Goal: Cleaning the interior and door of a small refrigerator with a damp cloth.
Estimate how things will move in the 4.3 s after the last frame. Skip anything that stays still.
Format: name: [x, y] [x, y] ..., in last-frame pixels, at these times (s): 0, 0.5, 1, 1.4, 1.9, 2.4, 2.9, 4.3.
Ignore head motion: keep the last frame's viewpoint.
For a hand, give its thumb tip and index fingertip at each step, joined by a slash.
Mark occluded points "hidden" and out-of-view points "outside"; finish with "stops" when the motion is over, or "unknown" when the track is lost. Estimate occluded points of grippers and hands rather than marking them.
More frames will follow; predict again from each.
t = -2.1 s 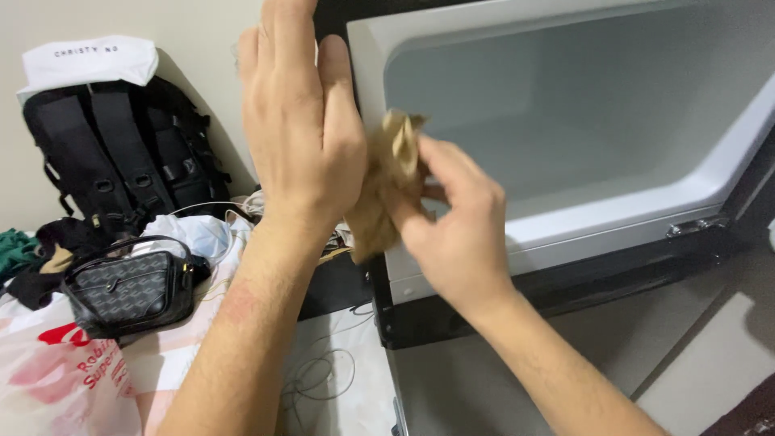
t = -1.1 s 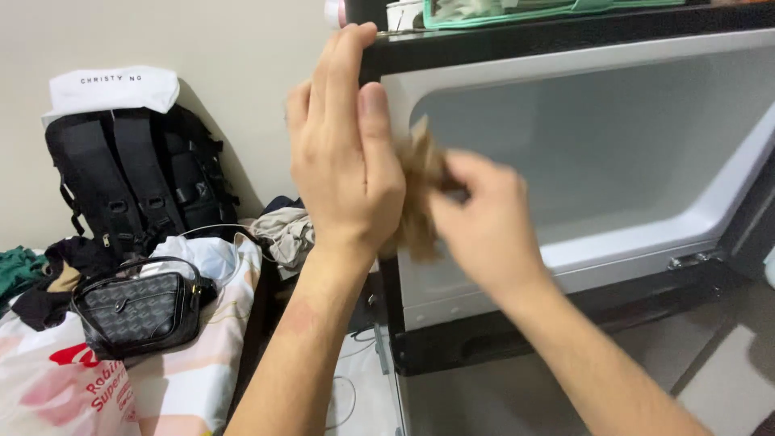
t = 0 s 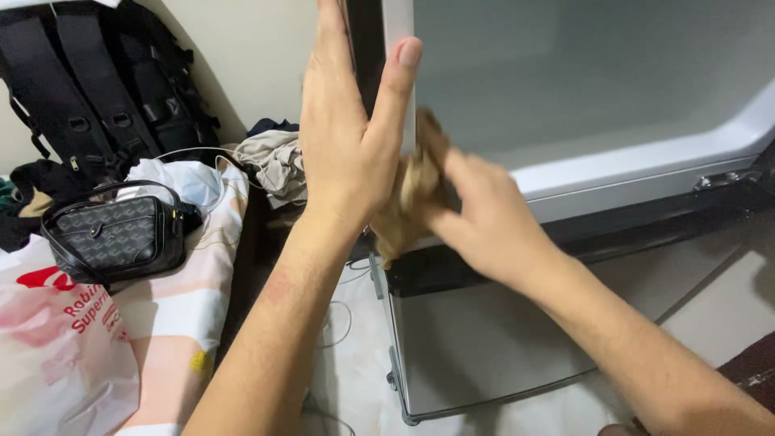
tan cleaning cloth: [412, 191] [412, 197] [547, 190] [532, 191] [523, 163] [644, 127] [677, 131] [620, 151]
left hand: [402, 67]/outside [383, 71]/[361, 44] [401, 103]/[368, 56] [500, 128]/[551, 52] [475, 112]/[473, 96] [505, 104]/[467, 111] [517, 104]/[472, 119] [513, 126]/[505, 104]
right hand: [428, 202]/[421, 139] [421, 206]/[415, 149] [568, 211]/[531, 163] [536, 212]/[518, 191] [502, 186]/[508, 195] [619, 133]/[641, 150] [659, 136]/[665, 156] [580, 152]/[627, 133]

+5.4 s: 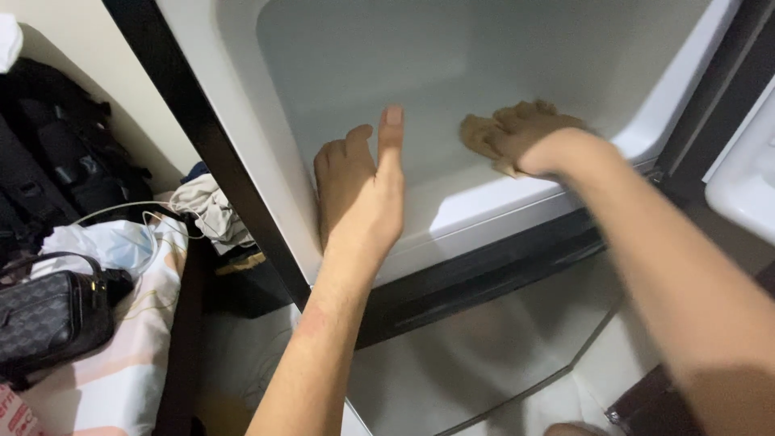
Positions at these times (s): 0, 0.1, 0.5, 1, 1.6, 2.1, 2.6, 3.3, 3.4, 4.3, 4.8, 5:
tan cleaning cloth: [503, 137] [489, 134] [465, 174] [494, 131] [451, 113] [301, 130] [332, 106] [286, 81] [290, 97] [309, 153] [321, 190] [296, 118]
left hand: [395, 120]/[364, 130] [395, 119]/[364, 129] [386, 119]/[362, 128] [382, 118]/[365, 129] [378, 136]/[348, 124] [381, 142]/[348, 131] [384, 132]/[343, 122] [385, 125]/[309, 107] [390, 126]/[316, 103] [359, 157]/[354, 92] [288, 124]/[180, 88] [278, 124]/[194, 88]
right hand: [483, 157]/[472, 125] [465, 160]/[453, 123] [469, 151]/[460, 166] [450, 160]/[453, 141] [428, 123]/[423, 113] [334, 138]/[336, 127] [306, 130]/[316, 121] [294, 97]/[280, 92] [296, 121]/[283, 118] [305, 160]/[276, 156] [307, 130]/[267, 147] [281, 64]/[235, 87]

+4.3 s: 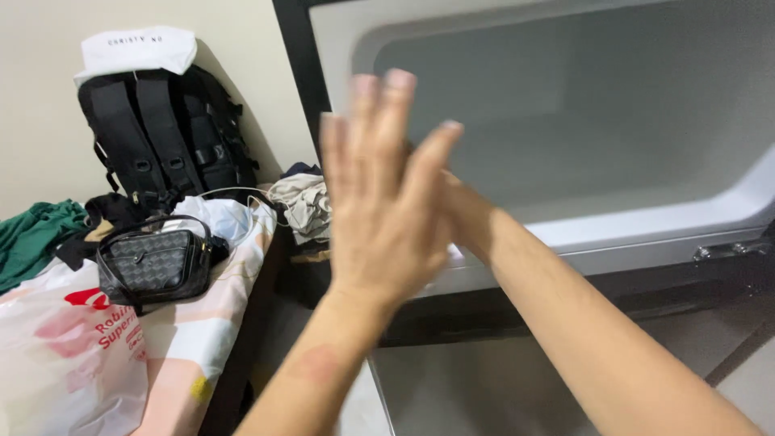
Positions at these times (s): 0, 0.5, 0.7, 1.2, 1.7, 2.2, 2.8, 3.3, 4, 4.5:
tan cleaning cloth: [391, 161] [394, 197] [386, 128] [402, 200] [452, 215] [439, 186] [528, 181] [596, 152] [601, 146] [542, 186]
left hand: [434, 173]/[441, 114] [377, 135]/[298, 94] [368, 134]/[309, 96] [373, 142]/[305, 100] [376, 144]/[303, 101] [393, 184]/[328, 80] [466, 207]/[474, 148] [481, 169]/[440, 133] [505, 164]/[440, 137] [473, 177]/[439, 145]
right hand: [386, 167]/[361, 160] [393, 141]/[356, 151] [383, 80]/[340, 95] [392, 133]/[366, 164] [444, 224]/[443, 226] [411, 229]/[415, 212] [490, 195]/[501, 200] [565, 165]/[572, 169] [576, 161]/[572, 157] [539, 205]/[551, 211]

